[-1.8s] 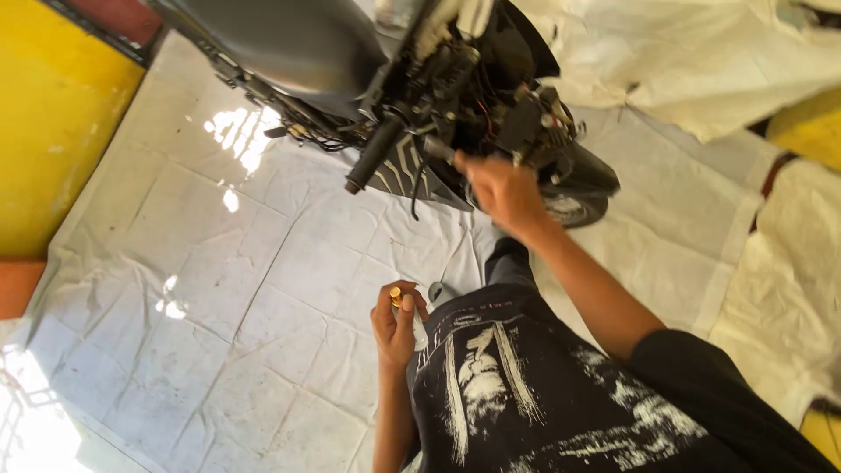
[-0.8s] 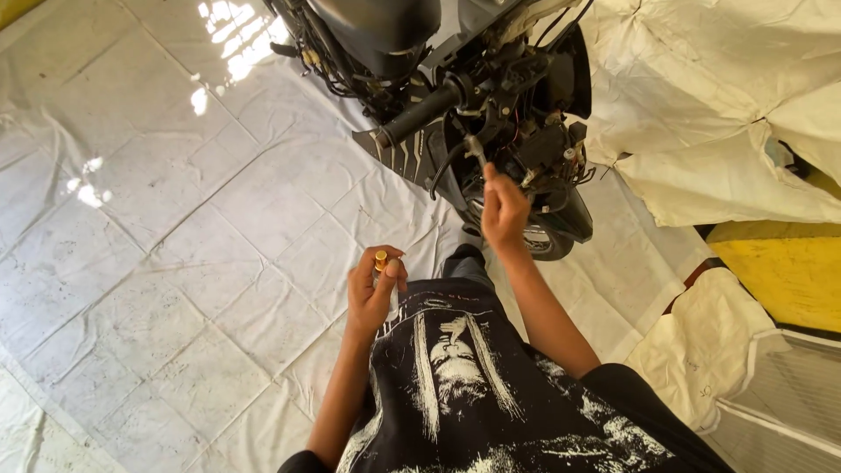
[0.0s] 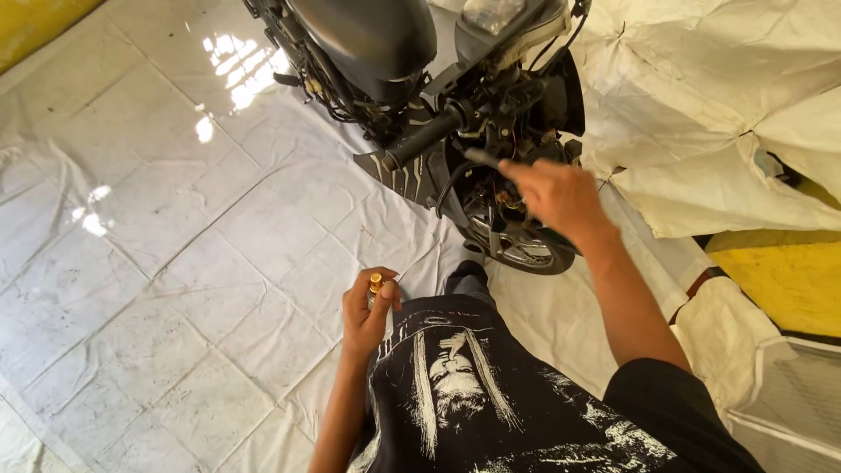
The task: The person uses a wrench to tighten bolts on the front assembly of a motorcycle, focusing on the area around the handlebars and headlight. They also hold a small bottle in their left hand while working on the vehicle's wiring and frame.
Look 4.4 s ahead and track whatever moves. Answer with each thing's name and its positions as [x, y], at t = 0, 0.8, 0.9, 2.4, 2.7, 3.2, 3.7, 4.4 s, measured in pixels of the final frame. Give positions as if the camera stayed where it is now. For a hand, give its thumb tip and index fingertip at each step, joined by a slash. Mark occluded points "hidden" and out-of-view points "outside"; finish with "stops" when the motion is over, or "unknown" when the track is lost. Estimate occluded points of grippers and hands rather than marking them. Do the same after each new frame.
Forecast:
small clear bottle with gold cap: [377, 285] [346, 299] [355, 304] [501, 251] [480, 227] [408, 193] [382, 192] [375, 197]
slim gray wrench-like tool: [491, 162] [504, 119] [524, 141] [508, 124] [509, 125] [488, 140] [487, 122] [484, 118]
left hand: [391, 284]/[395, 277] [360, 299]/[368, 289] [367, 301]/[373, 293] [501, 236]/[490, 228] [484, 216]/[479, 212] [418, 187]/[429, 185] [388, 184]/[404, 184] [382, 185]/[398, 189]
right hand: [521, 173]/[507, 173] [530, 145]/[514, 132] [546, 164]/[532, 153] [535, 141]/[517, 132] [528, 146]/[511, 133] [499, 168]/[488, 156] [501, 145]/[489, 139] [494, 140]/[485, 127]

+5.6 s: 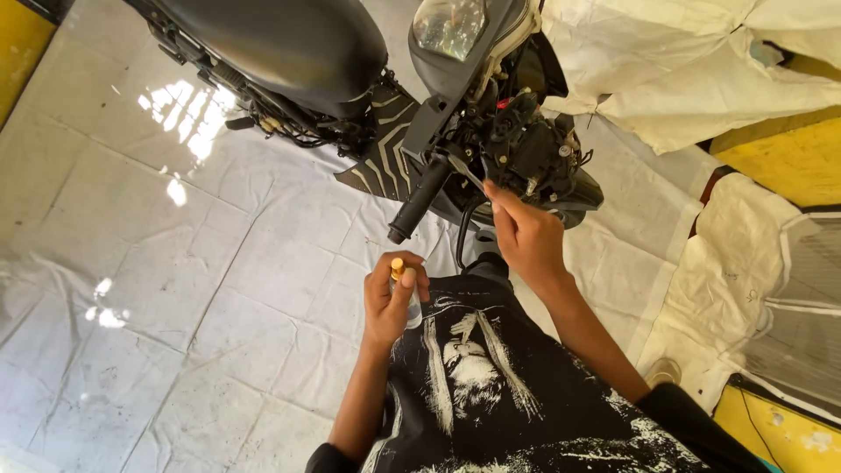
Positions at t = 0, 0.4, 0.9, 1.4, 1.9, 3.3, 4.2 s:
small clear bottle with gold cap: [406, 290] [409, 294] [410, 293] [406, 297] [404, 271] [375, 292] [390, 303]
slim gray wrench-like tool: [474, 179] [463, 168] [466, 177] [488, 183] [490, 162] [488, 141] [468, 186]
left hand: [410, 272]/[420, 261] [410, 270]/[420, 262] [417, 276]/[427, 267] [406, 269]/[417, 263] [415, 268]/[424, 262] [385, 285]/[394, 279] [384, 276]/[396, 269]
right hand: [501, 203]/[485, 185] [491, 191]/[475, 176] [492, 204]/[476, 185] [501, 216]/[490, 193] [511, 181]/[499, 169] [520, 154]/[501, 146] [474, 187]/[463, 189]

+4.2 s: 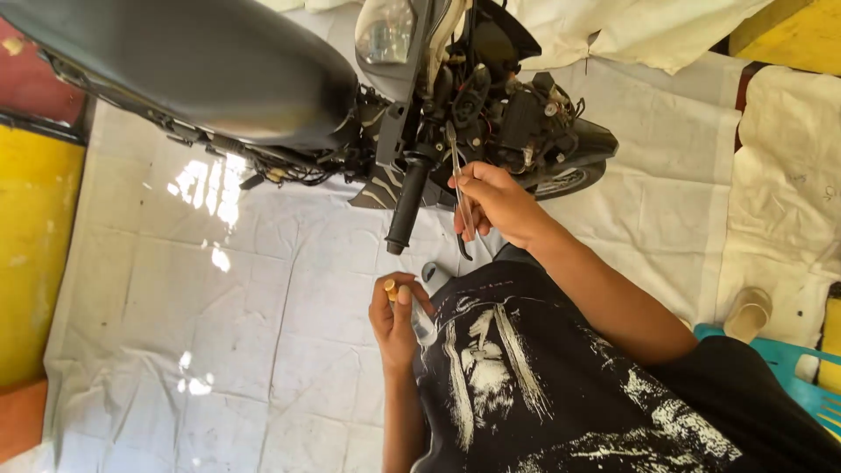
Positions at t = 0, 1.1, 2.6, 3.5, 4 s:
small clear bottle with gold cap: [414, 313] [407, 331] [409, 333] [412, 323] [457, 329]
left hand: [401, 289]/[412, 279] [396, 304]/[404, 293] [395, 308]/[405, 295] [393, 297]/[402, 286] [431, 306]/[434, 296]
right hand: [464, 180]/[455, 185] [475, 111]/[486, 118] [501, 174]/[517, 189] [476, 167]/[472, 173] [478, 162]/[477, 165]

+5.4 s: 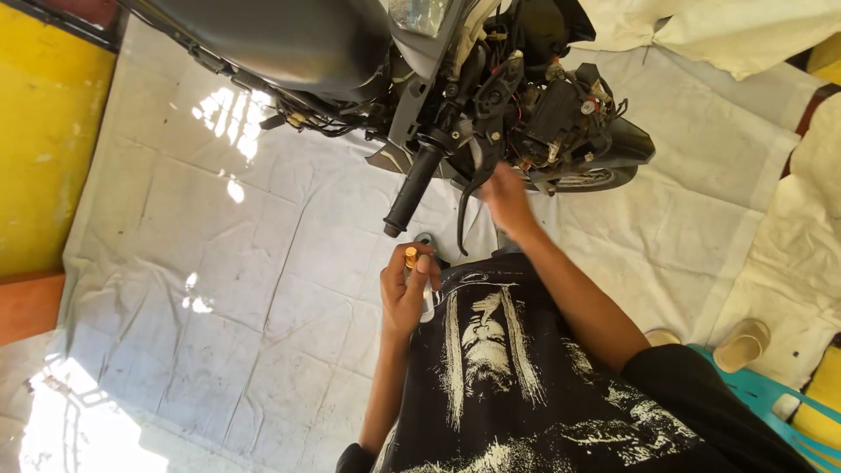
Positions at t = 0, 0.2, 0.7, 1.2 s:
small clear bottle with gold cap: [419, 282] [410, 266] [390, 258] [395, 262]
left hand: [427, 257]/[433, 252] [422, 256]/[427, 251] [407, 258]/[413, 254] [409, 261]/[417, 256]
right hand: [489, 166]/[479, 178] [487, 179]/[477, 197] [508, 163]/[497, 183] [492, 182]/[482, 167]

